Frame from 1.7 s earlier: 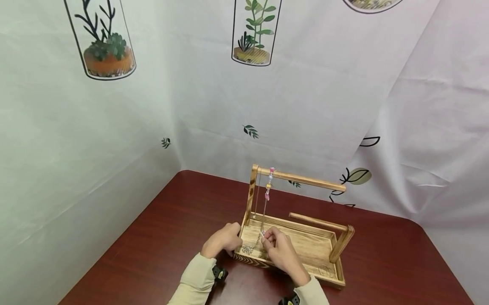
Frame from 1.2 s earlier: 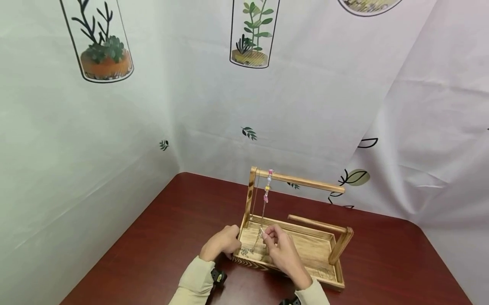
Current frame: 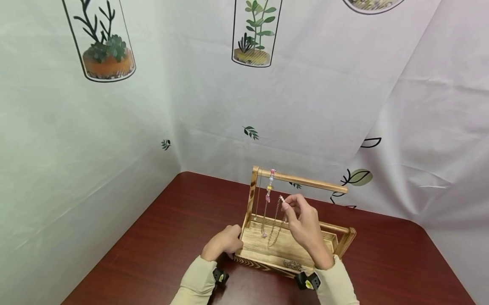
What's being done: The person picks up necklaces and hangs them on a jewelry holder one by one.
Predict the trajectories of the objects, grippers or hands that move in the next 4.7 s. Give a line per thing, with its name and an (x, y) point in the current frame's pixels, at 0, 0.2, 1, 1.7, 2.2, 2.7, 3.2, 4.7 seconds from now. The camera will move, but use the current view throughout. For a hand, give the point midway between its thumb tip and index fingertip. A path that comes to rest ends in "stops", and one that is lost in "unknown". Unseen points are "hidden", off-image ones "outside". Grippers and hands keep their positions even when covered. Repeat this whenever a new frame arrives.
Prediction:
silver chain necklace with white bar: (277, 222) (278, 215) (288, 213) (309, 216) (327, 213) (339, 212) (348, 207) (308, 204)
right hand: (281, 207) (281, 200) (292, 201) (313, 203) (335, 203) (351, 201) (360, 192) (310, 190)

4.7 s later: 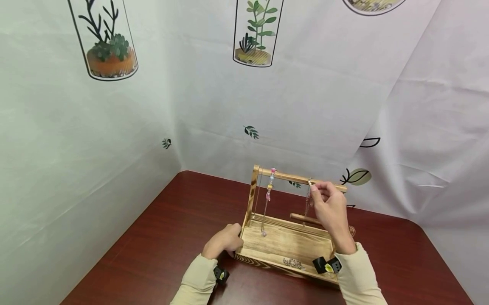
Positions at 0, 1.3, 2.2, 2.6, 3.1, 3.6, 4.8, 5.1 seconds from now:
silver chain necklace with white bar: (308, 202) (283, 200) (280, 197) stops
silver link chain necklace: (293, 263) (293, 263) (293, 263) (293, 263) (291, 260) (291, 260) (299, 250) (301, 246)
right hand: (310, 189) (284, 195) (295, 228) (294, 258) (294, 264) (295, 262) (301, 239) (305, 235)

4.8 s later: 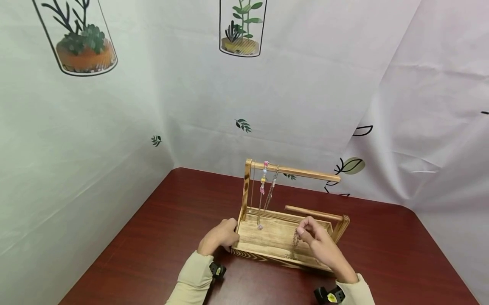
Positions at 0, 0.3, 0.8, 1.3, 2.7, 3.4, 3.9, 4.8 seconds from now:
silver link chain necklace: (295, 244) (296, 240) (298, 236) (298, 228) (281, 206) (299, 211) (322, 210) (336, 201)
right hand: (297, 232) (300, 228) (302, 219) (300, 206) (283, 182) (308, 184) (333, 181) (347, 171)

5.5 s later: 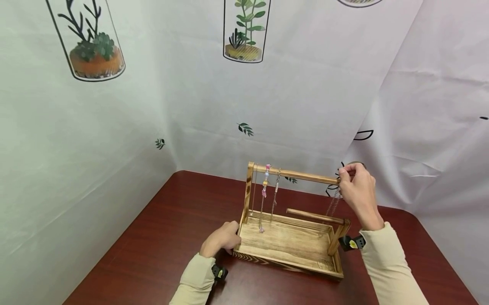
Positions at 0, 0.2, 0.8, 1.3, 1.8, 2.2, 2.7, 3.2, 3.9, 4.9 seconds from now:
silver link chain necklace: (333, 203) (333, 202) (323, 201) (301, 200) (288, 201) (284, 203) stops
right hand: (342, 170) (342, 169) (332, 169) (308, 171) (292, 174) (289, 177) (293, 184) (304, 235) (319, 264) (322, 262)

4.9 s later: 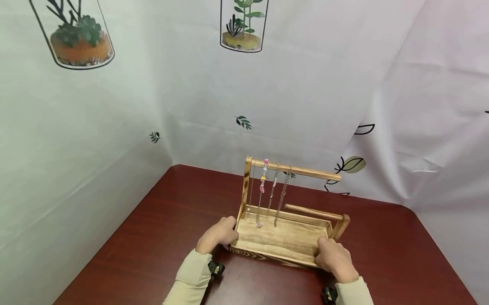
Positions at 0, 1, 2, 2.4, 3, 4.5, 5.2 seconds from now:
thin short chain necklace: hidden (317, 248) (312, 237) (304, 240) (292, 241) (296, 198) (323, 197)
right hand: (321, 259) (318, 248) (315, 235) (303, 235) (289, 237) (295, 191) (327, 191)

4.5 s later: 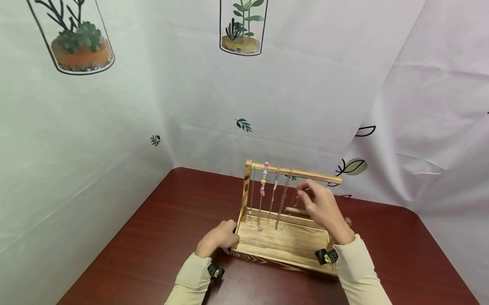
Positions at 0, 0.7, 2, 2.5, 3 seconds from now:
thin short chain necklace: (296, 201) (323, 201) (317, 193) (303, 191) (301, 193)
right hand: (295, 193) (328, 193) (317, 171) (305, 172) (304, 179)

